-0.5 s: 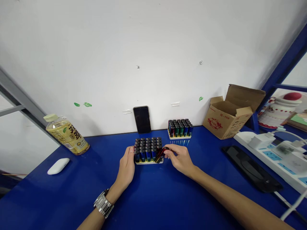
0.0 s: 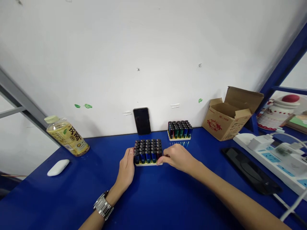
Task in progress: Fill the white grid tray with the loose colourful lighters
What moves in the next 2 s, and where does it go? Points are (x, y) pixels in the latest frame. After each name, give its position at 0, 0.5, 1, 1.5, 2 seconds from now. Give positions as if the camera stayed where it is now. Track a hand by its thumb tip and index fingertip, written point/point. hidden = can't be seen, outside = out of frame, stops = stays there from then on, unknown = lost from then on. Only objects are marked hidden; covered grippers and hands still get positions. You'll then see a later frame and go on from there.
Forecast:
white grid tray of lighters: (148, 153) (148, 153) (148, 153) (168, 150) (179, 146)
dark red lighter: (159, 154) (160, 157) (160, 157) (180, 153) (190, 149)
left hand: (132, 149)/(138, 152) (132, 148)/(138, 149) (127, 143)/(132, 137) (154, 137)/(160, 135) (166, 134)/(170, 132)
right hand: (156, 156)/(166, 163) (146, 122)/(144, 114) (160, 143)/(158, 134) (177, 137)/(170, 137) (187, 135)/(180, 134)

